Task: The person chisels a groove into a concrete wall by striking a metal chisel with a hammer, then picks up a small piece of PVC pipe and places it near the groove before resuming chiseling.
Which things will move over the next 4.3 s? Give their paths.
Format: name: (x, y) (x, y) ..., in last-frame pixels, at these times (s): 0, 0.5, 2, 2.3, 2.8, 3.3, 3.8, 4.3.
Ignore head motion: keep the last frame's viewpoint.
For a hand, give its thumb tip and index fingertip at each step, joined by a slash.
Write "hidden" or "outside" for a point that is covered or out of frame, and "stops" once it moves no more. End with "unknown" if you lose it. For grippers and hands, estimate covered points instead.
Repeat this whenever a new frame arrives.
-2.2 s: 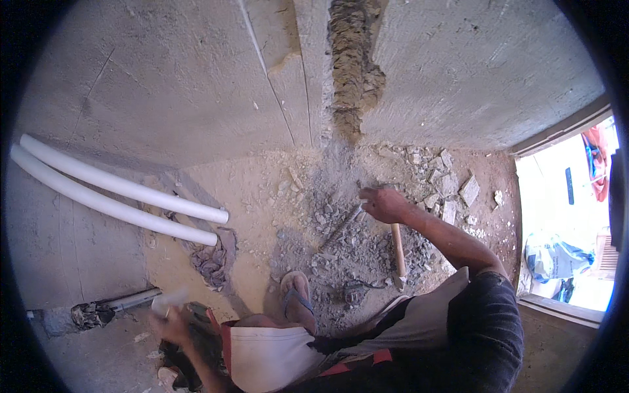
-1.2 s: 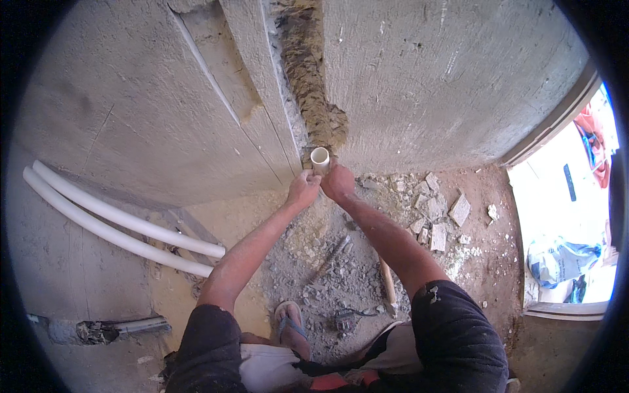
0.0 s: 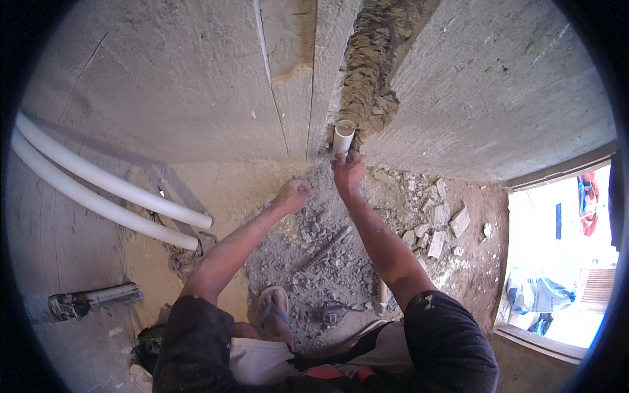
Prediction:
short white PVC pipe: (343, 139) (336, 149) (273, 205) stops
metal chisel: (327, 248) (327, 248) (333, 238) (345, 200) (360, 165) (358, 151) stops
wooden-handled hammer: (381, 292) (381, 292) (391, 247) (409, 240) (442, 229) (522, 252) (416, 215) (398, 211)
left hand: (311, 192)/(308, 191) (309, 203)/(304, 193) (331, 243)/(324, 237) (347, 195)/(353, 204) (351, 150)/(360, 152) (349, 142)/(358, 142) stops
right hand: (338, 153)/(342, 155) (324, 167)/(339, 162) (384, 253)/(386, 257) (402, 256)/(403, 258) (421, 245)/(428, 242) (471, 241)/(478, 240) (396, 230)/(405, 226) (388, 231)/(395, 228)

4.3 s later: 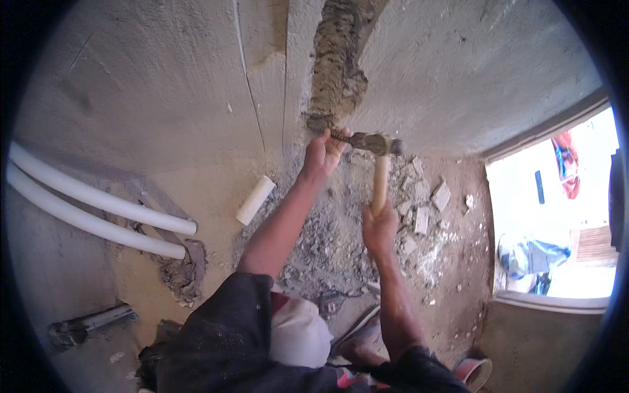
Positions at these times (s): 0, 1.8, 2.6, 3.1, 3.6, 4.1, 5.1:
metal chisel: (332, 133) (337, 125) (331, 128) (328, 119) stops
wooden-handled hammer: (380, 177) (462, 227) (384, 162) (366, 164) (432, 179) (521, 223) (451, 133)
left hand: (325, 124)/(334, 122) (324, 118)/(333, 116) (321, 123)/(330, 122) (318, 117)/(327, 113) (318, 116)/(325, 110) (313, 118)/(317, 111) (314, 117)/(320, 112)
right hand: (373, 205)/(379, 201) (444, 224)/(451, 218) (373, 193)/(378, 189) (364, 195)/(373, 186) (398, 182)/(404, 173) (479, 164)/(481, 176) (418, 166)/(425, 166)

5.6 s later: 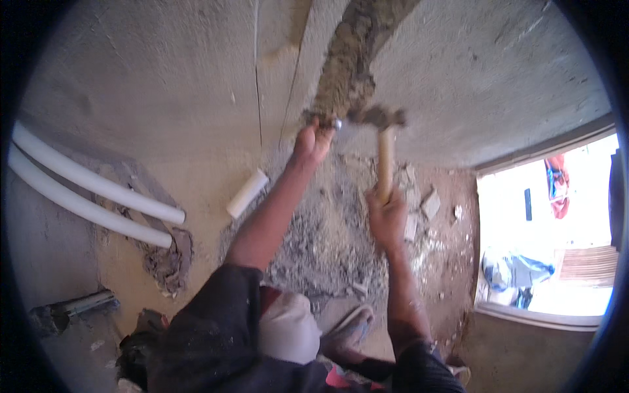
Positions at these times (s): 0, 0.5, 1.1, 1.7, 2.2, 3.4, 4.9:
metal chisel: (323, 121) (318, 124) (301, 165) (316, 162) (318, 163) (314, 152) (300, 148)
wooden-handled hammer: (384, 160) (349, 170) (380, 187) (370, 196) (371, 198) (310, 258) (316, 205)
left hand: (313, 120)/(321, 114) (307, 130)/(312, 127) (298, 158)/(305, 164) (315, 152)/(320, 157) (319, 152)/(326, 158) (311, 141)/(326, 142) (304, 134)/(307, 142)
right hand: (371, 194)/(379, 190) (353, 206)/(361, 195) (363, 209)/(368, 208) (356, 221)/(364, 216) (355, 222)/(363, 215) (309, 249)/(323, 230) (323, 220)/(337, 209)

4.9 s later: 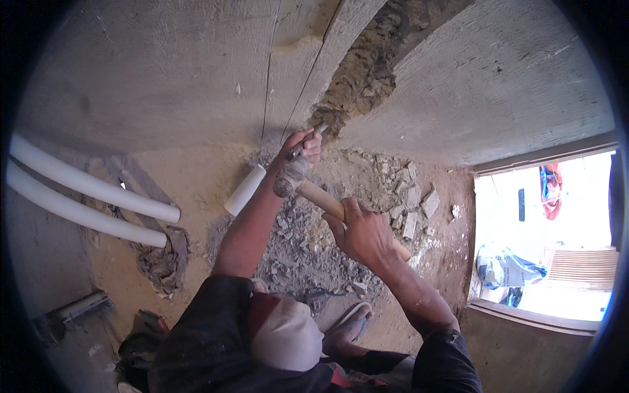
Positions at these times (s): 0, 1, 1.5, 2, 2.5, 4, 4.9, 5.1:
metal chisel: (308, 140) (313, 142) (313, 146) (318, 143) (319, 145) (333, 145) (335, 140) (336, 135)
wooden-handled hammer: (326, 202) (317, 205) (325, 203) (347, 201) (338, 213) (382, 185) (474, 242) (365, 180)
left hand: (311, 127)/(315, 135) (316, 131)/(320, 139) (315, 134)/(319, 142) (318, 137)/(324, 147) (321, 129)/(326, 136) (328, 130)/(333, 131) (327, 126)/(332, 126) (330, 123)/(336, 124)
right hand: (333, 218)/(348, 207) (324, 227)/(339, 210) (330, 221)/(344, 207) (348, 224)/(363, 214) (340, 222)/(354, 211) (372, 206)/(380, 203) (429, 235)/(417, 223) (359, 194)/(370, 191)

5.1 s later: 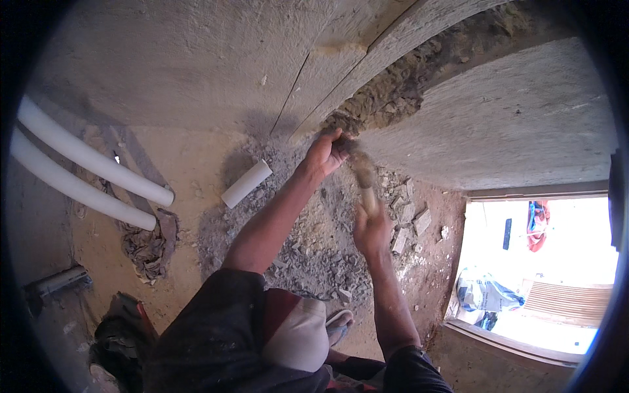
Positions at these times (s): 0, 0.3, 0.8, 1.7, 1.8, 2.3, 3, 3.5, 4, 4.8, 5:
metal chisel: (341, 143) (342, 146) (341, 146) (333, 149) (334, 148) (336, 157) (330, 148) (329, 152) (327, 157) (329, 159) (329, 152)
wooden-handled hammer: (368, 193) (458, 212) (401, 190) (459, 263) (415, 252) (425, 206) (351, 204) (346, 206) (407, 228) (426, 266) (352, 208)
left hand: (338, 130)/(343, 132) (334, 130)/(338, 133) (332, 132)/(338, 135) (332, 132)/(334, 138) (334, 132)/(337, 137) (334, 138)/(337, 145) (334, 143)/(339, 150) (332, 141)/(336, 146) (330, 142)/(332, 147) (331, 139)/(335, 144) (335, 139)/(337, 143)
right hand: (360, 206)/(370, 204) (417, 224)/(409, 218) (391, 206)/(390, 209) (418, 264)/(414, 245) (366, 221)/(373, 219) (406, 221)/(400, 217) (348, 230)/(362, 224) (346, 226)/(359, 221) (380, 239)/(382, 241) (377, 249)/(380, 233) (351, 223)/(360, 217)

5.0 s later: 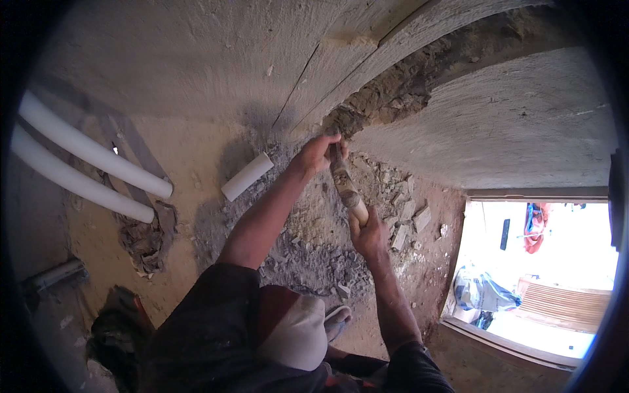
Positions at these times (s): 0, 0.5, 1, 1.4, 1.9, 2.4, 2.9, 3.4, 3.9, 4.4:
wooden-handled hammer: (355, 203) (367, 206) (402, 247) (450, 249) (368, 199) (353, 204) (392, 274) (448, 281) (456, 252) (432, 212)
right hand: (354, 219)/(363, 213) (355, 222)/(365, 211) (364, 234)/(374, 228) (405, 243)/(406, 238) (365, 218)/(371, 217) (352, 222)/(362, 215) (363, 236)/(367, 235) (396, 248)/(402, 235) (416, 238)/(410, 242) (397, 230)/(397, 227)

